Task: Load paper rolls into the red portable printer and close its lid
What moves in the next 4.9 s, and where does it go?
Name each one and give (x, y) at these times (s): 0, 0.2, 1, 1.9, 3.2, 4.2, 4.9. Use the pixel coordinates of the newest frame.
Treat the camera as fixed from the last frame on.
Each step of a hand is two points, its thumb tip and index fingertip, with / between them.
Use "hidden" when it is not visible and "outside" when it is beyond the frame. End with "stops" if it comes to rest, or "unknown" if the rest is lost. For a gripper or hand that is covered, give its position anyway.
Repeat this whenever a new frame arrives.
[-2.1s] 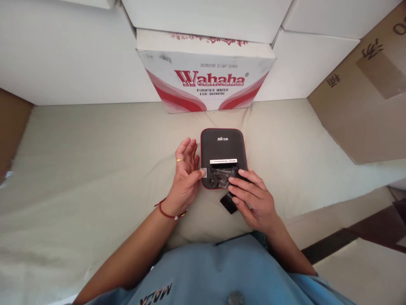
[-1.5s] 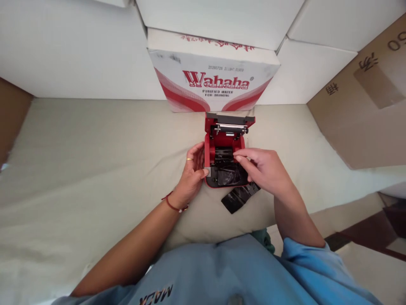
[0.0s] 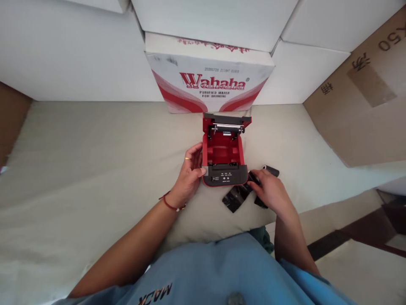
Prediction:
black paper roll with white end: (252, 179) (257, 194) (222, 147) (221, 154) (223, 174) stops
left hand: (207, 169)/(202, 146) (208, 169)/(203, 146) (208, 169)/(203, 146) (205, 168)/(200, 148) (219, 187)/(219, 171) (206, 166)/(189, 138) (208, 171)/(199, 143)
right hand: (250, 180)/(248, 175) (256, 195)/(249, 189) (226, 150)/(220, 140) (226, 191)/(220, 172) (232, 175)/(232, 162) (229, 196)/(220, 183) (241, 177)/(230, 175)

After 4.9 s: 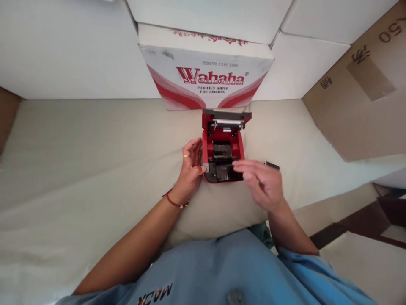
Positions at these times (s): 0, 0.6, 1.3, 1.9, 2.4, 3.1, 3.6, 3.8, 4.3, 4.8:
black paper roll with thin core: (271, 166) (271, 166) (271, 166) (271, 168) (274, 176) (228, 146) (222, 146) stops
black paper roll with white end: (222, 152) (220, 150) (255, 157) (232, 193) stops
left hand: (208, 169)/(197, 141) (207, 166)/(202, 143) (207, 167)/(202, 143) (206, 168)/(201, 143) (206, 167)/(202, 144) (207, 167)/(202, 145) (207, 168)/(202, 146) (207, 167)/(201, 145) (204, 166)/(196, 146) (221, 187)/(231, 179)
right hand: (241, 174)/(230, 172) (227, 147)/(224, 147) (255, 162)/(254, 151) (272, 162)/(269, 159) (276, 178)/(274, 173) (235, 149)/(228, 141) (227, 147)/(221, 142) (226, 144)/(219, 141) (236, 183)/(225, 176) (252, 160)/(241, 148)

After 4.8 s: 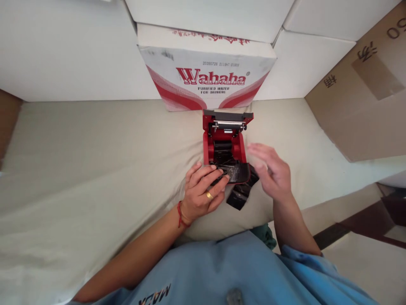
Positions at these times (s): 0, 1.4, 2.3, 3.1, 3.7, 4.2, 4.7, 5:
black paper roll with thin core: (223, 147) (227, 172) (227, 172) (222, 153) (281, 160) (279, 171) stops
black paper roll with white end: (247, 180) (247, 180) (247, 180) (247, 180) (247, 180) (254, 175) (257, 189) (224, 152)
left hand: (222, 189)/(233, 182) (203, 173)/(212, 155) (210, 170)/(195, 136) (209, 169)/(202, 142) stops
right hand: (254, 162)/(243, 150) (234, 173)/(228, 157) (238, 188)/(230, 182) (229, 150)/(225, 154) (281, 166)/(283, 159) (249, 175)/(246, 167) (271, 190)/(258, 181) (229, 152)/(218, 146)

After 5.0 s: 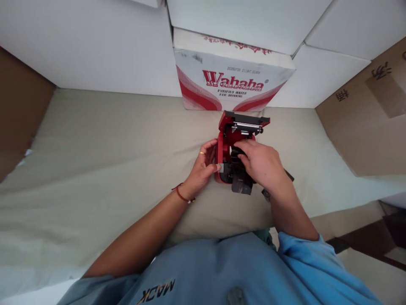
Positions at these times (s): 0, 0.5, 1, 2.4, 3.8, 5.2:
black paper roll with white end: (239, 152) (234, 147) (235, 152) (235, 152) (235, 152) (269, 171)
left hand: (222, 167)/(217, 142) (222, 167)/(217, 142) (220, 165)/(215, 144) (225, 182)/(232, 169) (222, 167)/(214, 141) (222, 166)/(216, 142)
right hand: (241, 153)/(231, 146) (236, 147)/(230, 141) (248, 185)/(240, 169) (241, 173)/(244, 154) (254, 175)/(245, 175) (268, 170)/(268, 166)

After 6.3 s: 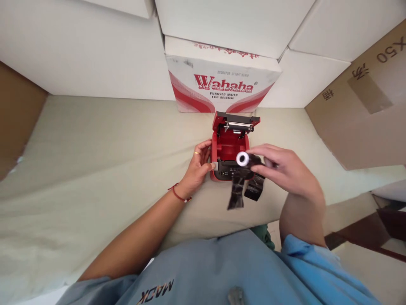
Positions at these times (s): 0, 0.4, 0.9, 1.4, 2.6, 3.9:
black paper roll with thin core: (250, 160) (230, 147) (230, 148) (229, 147) (234, 170) (231, 151)
left hand: (216, 165)/(210, 144) (217, 166)/(211, 144) (214, 165)/(208, 146) (225, 182)/(238, 174) (211, 166)/(221, 150) (216, 165)/(210, 141)
right hand: (251, 165)/(244, 155) (236, 147)/(228, 144) (229, 151)/(226, 146) (265, 113)/(259, 104) (239, 170)/(237, 153) (236, 149)/(231, 150)

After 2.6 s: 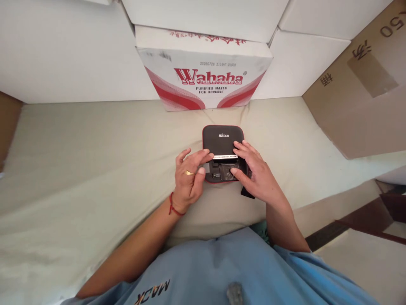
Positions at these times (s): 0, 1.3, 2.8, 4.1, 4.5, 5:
black paper roll with thin core: (227, 170) (223, 151) (274, 155) stops
black paper roll with white end: (248, 191) (248, 191) (268, 176) (220, 154) stops
left hand: (201, 169)/(210, 151) (208, 167)/(201, 141) (208, 167)/(202, 143) (207, 167)/(202, 145) (217, 185)/(226, 177) (217, 184)/(228, 178)
right hand: (232, 170)/(229, 152) (229, 148)/(223, 148) (266, 181)/(261, 169) (230, 178)/(222, 163) (242, 183)/(233, 179) (253, 118)/(237, 111)

